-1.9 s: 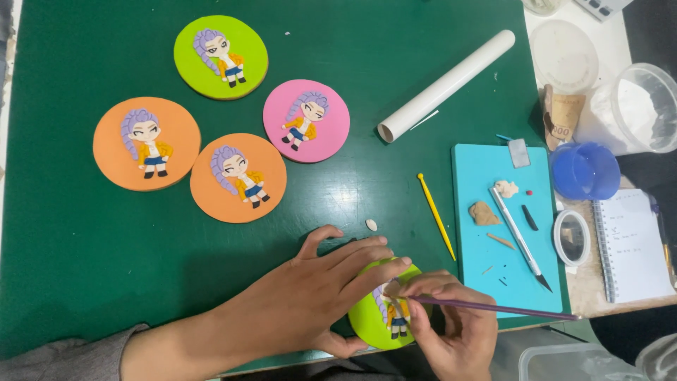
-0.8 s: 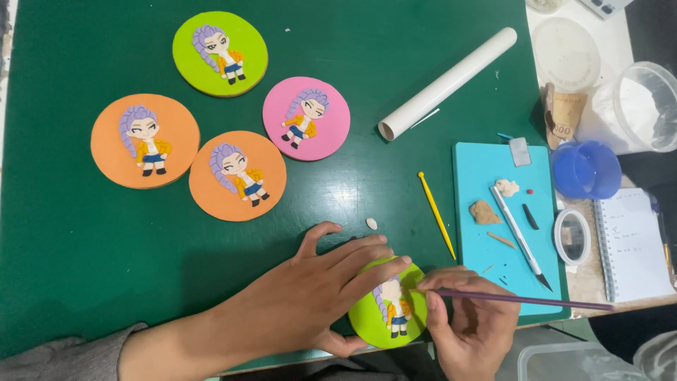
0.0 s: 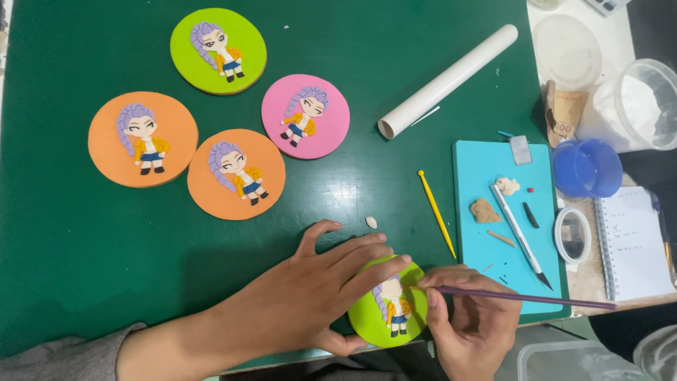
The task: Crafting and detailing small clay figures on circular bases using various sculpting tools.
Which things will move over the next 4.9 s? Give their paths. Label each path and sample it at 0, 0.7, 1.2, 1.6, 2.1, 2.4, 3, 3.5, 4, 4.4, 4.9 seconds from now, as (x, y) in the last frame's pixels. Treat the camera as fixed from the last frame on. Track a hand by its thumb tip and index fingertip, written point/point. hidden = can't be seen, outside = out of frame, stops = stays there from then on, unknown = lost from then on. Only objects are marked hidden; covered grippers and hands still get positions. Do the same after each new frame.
thin purple paintbrush: (516, 296) (436, 216) (413, 220) stops
silver craft knife: (521, 236) (521, 236) (521, 236) (521, 236) (632, 344) (539, 351) (538, 357) (532, 320) (516, 359) (514, 349) (516, 350)
left hand: (366, 342)/(403, 263) (348, 348)/(402, 267) (349, 347)/(401, 266) (352, 346)/(398, 267) stops
right hand: (433, 292)/(461, 281) (440, 269)/(440, 246) (455, 232)/(456, 230) (551, 245)/(556, 246) (578, 272)/(585, 280) (516, 331)/(507, 321) (513, 332)/(509, 337) (488, 281)/(520, 309) (486, 338)/(478, 285) (485, 325)/(493, 331) (489, 323)/(496, 329)

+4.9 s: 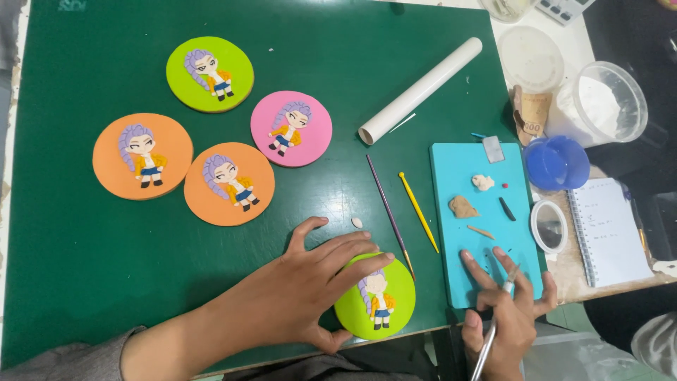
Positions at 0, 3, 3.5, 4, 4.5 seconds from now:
silver craft knife: (493, 328) (489, 361) (501, 317) (449, 310) (404, 309)
right hand: (471, 309)/(481, 316) (464, 298)/(467, 297) (459, 273)/(456, 259) (418, 278)/(423, 272) (384, 278)/(378, 269)

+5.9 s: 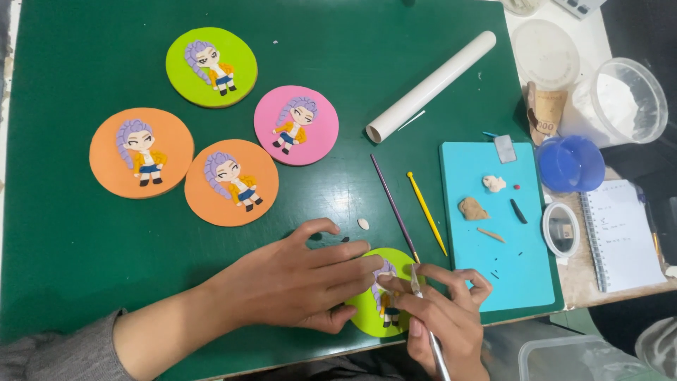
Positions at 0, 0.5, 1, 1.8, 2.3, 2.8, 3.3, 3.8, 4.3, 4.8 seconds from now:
silver craft knife: (428, 328) (435, 328) (438, 331) (550, 344) (494, 348) (481, 344) (492, 353) (507, 362) (519, 348) (517, 348)
lime green disc with unfinished clay figure: (385, 293) (383, 292) (384, 293) (387, 293) (389, 294) (388, 294) (388, 295) (414, 337) stops
left hand: (357, 306)/(372, 272) (356, 308)/(376, 275) (356, 308)/(375, 277) (357, 312)/(384, 275) (355, 308)/(381, 274) (355, 307)/(376, 273) (356, 306)/(371, 273) (453, 285)/(445, 300) (516, 245)/(497, 256) (414, 255)/(436, 262)
right hand: (416, 315)/(391, 302) (421, 312)/(396, 302) (422, 315)/(400, 305) (561, 340)/(520, 300) (491, 311)/(496, 307) (473, 310)/(481, 304) (479, 319)/(488, 315) (481, 335)/(484, 331) (524, 339)/(485, 314) (495, 299)/(506, 325)

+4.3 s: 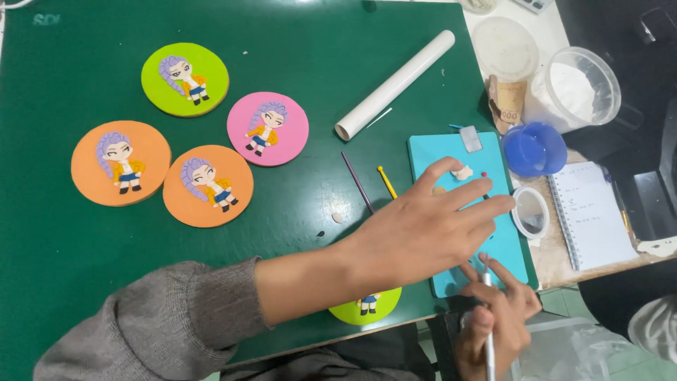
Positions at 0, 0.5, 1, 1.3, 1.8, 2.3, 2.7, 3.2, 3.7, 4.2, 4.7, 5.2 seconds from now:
silver craft knife: (489, 323) (489, 324) (477, 294) (436, 282) (411, 283) (427, 282) (442, 285) stops
lime green disc with unfinished clay figure: (366, 303) (366, 303) (350, 277) (347, 276) (347, 273) (347, 272) (351, 273) stops
left hand: (477, 224)/(462, 237) (379, 239)/(401, 244) (323, 281)/(350, 272) (332, 286)/(358, 268) (338, 293)/(364, 268) (344, 303)/(365, 273) (345, 311)/(367, 271) (345, 312)/(366, 276) stops
right hand: (489, 312)/(459, 296) (466, 279)/(479, 304) (451, 262)/(480, 278) (393, 269)/(428, 279) (377, 272)/(394, 278) (395, 270)/(417, 280) (409, 274)/(428, 278) (412, 273)/(428, 277) (414, 273)/(431, 277) (408, 274)/(421, 278) (407, 278)/(415, 274) (408, 278)/(413, 272)

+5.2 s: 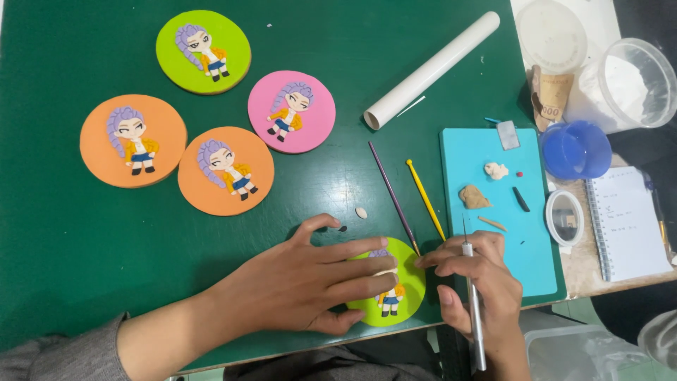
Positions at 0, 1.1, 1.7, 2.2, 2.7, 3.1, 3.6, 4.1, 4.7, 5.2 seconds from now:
silver craft knife: (473, 293) (452, 321) (444, 323) (442, 323) (442, 323) (443, 322) (442, 322) (453, 323) (437, 354) (448, 321)
left hand: (366, 310)/(392, 280) (365, 313)/(390, 281) (365, 314)/(389, 283) (363, 315)/(381, 284) (363, 314)/(380, 286) (363, 312)/(378, 286) (362, 312)/(378, 284) (363, 317)/(382, 283) (359, 303)/(361, 307) (350, 246)/(332, 250)
right hand: (439, 285)/(441, 277) (427, 299)/(428, 296) (419, 303)/(424, 303) (415, 300)/(421, 302) (418, 301)/(422, 304) (419, 297)/(423, 301) (418, 299)/(421, 301) (431, 295)/(430, 296) (401, 339)/(404, 337) (424, 329)/(404, 293)

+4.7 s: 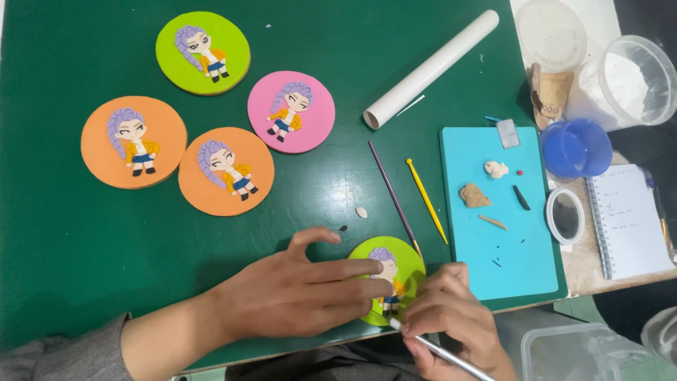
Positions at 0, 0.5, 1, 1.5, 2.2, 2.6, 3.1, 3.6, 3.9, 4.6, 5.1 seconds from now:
silver craft knife: (439, 351) (450, 319) (496, 308) (536, 302) (458, 311) (556, 265) (557, 317) (515, 337) (523, 326) (527, 319) (521, 323)
left hand: (361, 301)/(362, 306) (351, 244)/(334, 249) (337, 220)/(335, 230) (321, 214)/(339, 220) (357, 286)/(385, 273) (341, 260)/(367, 247) (330, 236)/(354, 229) (329, 239)/(353, 232) (331, 240)/(354, 232) (332, 240)/(355, 231) (331, 226)/(353, 222)
right hand: (403, 337)/(406, 335) (426, 327)/(406, 292) (479, 301)/(453, 279) (527, 289)/(498, 268) (387, 287)/(439, 310) (507, 228)/(546, 260) (540, 293)/(544, 299) (503, 333)/(498, 325) (510, 322)/(503, 323) (513, 308)/(508, 306) (515, 310)/(505, 310)

